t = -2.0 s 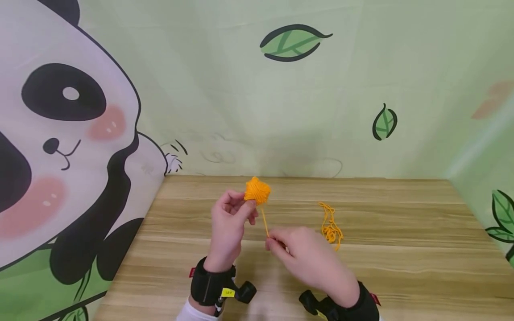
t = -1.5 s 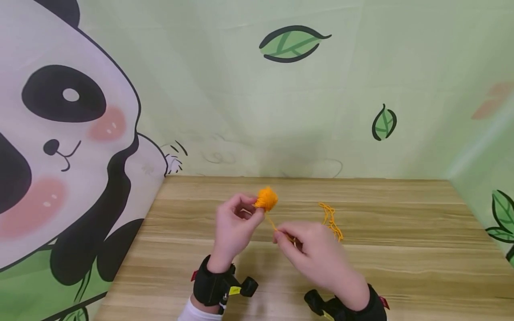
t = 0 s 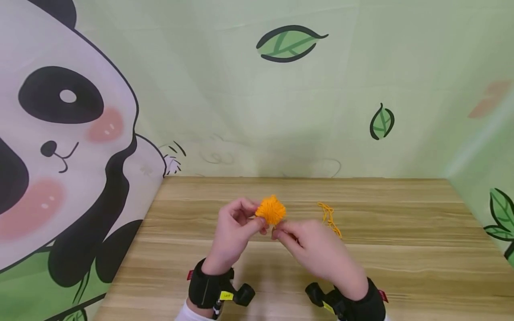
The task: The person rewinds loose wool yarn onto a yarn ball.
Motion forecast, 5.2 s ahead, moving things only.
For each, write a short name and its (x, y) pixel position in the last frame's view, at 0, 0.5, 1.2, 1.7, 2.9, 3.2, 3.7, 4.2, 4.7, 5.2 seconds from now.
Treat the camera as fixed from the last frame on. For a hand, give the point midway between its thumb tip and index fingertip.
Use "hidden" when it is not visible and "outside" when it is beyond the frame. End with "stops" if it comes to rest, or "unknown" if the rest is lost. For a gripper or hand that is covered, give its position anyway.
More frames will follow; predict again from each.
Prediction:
orange yarn ball: (271, 210) (264, 200) (277, 220) (279, 231) (268, 208) (265, 201) (274, 212) (280, 230) (274, 224) (268, 207)
loose orange yarn: (330, 221) (330, 223) (321, 211) (309, 256) (328, 224) (328, 227) (327, 219) (323, 209) (328, 218) (328, 226)
left hand: (260, 213) (254, 204) (263, 222) (263, 230) (255, 211) (254, 206) (263, 215) (265, 230) (259, 223) (258, 209)
right hand: (271, 232) (269, 236) (282, 213) (282, 211) (266, 235) (264, 243) (269, 227) (280, 210) (272, 226) (264, 243)

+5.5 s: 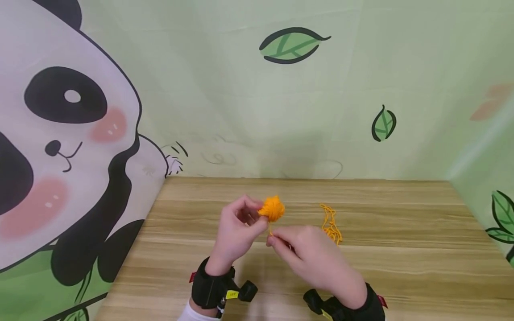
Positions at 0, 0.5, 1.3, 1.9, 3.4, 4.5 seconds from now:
orange yarn ball: (272, 209) (279, 222) (282, 227) (268, 210) (281, 231) (257, 199)
loose orange yarn: (331, 226) (332, 213) (328, 210) (329, 211) (335, 217) (333, 225)
left hand: (262, 210) (267, 222) (279, 218) (263, 206) (269, 229) (253, 199)
right hand: (267, 238) (282, 211) (281, 209) (277, 211) (278, 212) (265, 236)

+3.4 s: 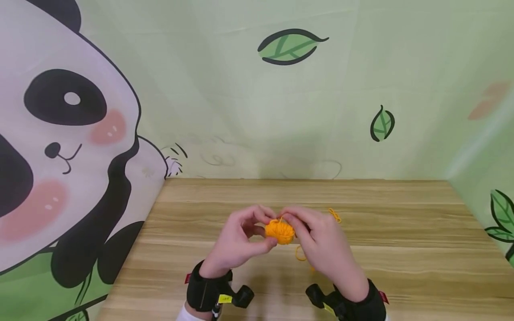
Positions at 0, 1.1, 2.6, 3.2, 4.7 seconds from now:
orange yarn ball: (280, 231) (256, 200) (259, 200) (271, 221) (259, 202)
loose orange yarn: (334, 217) (332, 224) (333, 223) (336, 217) (331, 227)
left hand: (268, 229) (252, 200) (251, 201) (263, 218) (253, 201)
right hand: (277, 212) (265, 236) (268, 236) (277, 221) (267, 240)

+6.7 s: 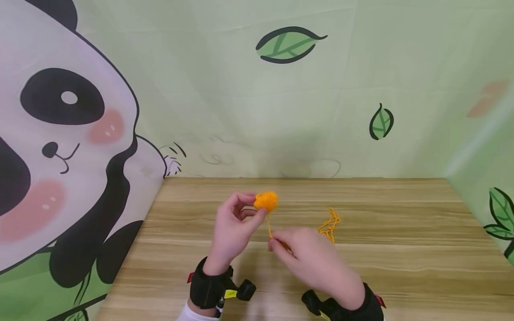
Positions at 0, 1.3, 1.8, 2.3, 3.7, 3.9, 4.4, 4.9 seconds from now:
orange yarn ball: (267, 201) (280, 230) (264, 207) (267, 213) (266, 209) (264, 206) (271, 218) (277, 233)
loose orange yarn: (329, 226) (309, 257) (333, 221) (334, 217) (332, 223) (333, 220) (300, 254) (307, 254)
left hand: (258, 204) (267, 227) (255, 206) (259, 213) (257, 209) (257, 207) (262, 218) (265, 229)
right hand: (269, 241) (279, 212) (268, 232) (275, 225) (271, 243) (272, 239) (280, 216) (287, 209)

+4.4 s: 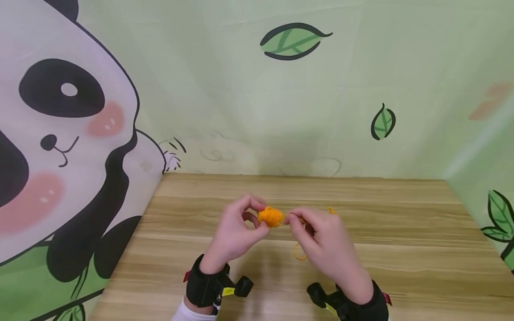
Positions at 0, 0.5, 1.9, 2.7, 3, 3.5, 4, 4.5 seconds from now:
orange yarn ball: (271, 217) (278, 232) (278, 226) (275, 227) (263, 207) (270, 204) (279, 221) (284, 236)
loose orange yarn: (301, 253) (308, 253) (336, 215) (334, 215) (334, 218) (334, 218) (301, 252) (302, 252)
left hand: (262, 216) (266, 227) (270, 223) (261, 224) (253, 207) (261, 207) (271, 222) (270, 233)
right hand: (281, 215) (288, 207) (279, 216) (273, 213) (267, 230) (270, 228) (280, 213) (280, 213)

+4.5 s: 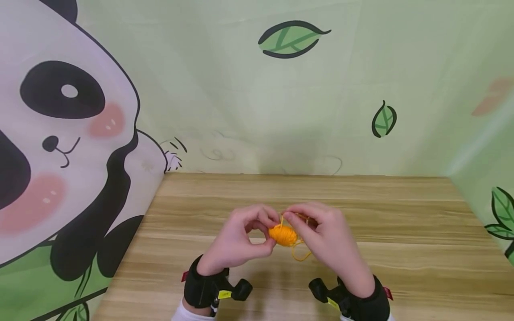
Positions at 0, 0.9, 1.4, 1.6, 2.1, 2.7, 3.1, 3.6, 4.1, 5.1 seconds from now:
orange yarn ball: (284, 235) (259, 194) (274, 202) (279, 212) (278, 214) (267, 199) (282, 224) (267, 211) (262, 197) (261, 199)
loose orange yarn: (302, 251) (332, 224) (298, 254) (304, 252) (302, 254) (331, 230) (305, 264) (307, 274) (264, 236) (264, 232)
left hand: (269, 232) (255, 192) (267, 199) (272, 207) (270, 209) (261, 198) (274, 218) (259, 209) (255, 201) (252, 202)
right hand: (279, 212) (262, 228) (276, 211) (289, 204) (280, 207) (261, 232) (288, 205) (278, 214) (263, 246) (260, 242)

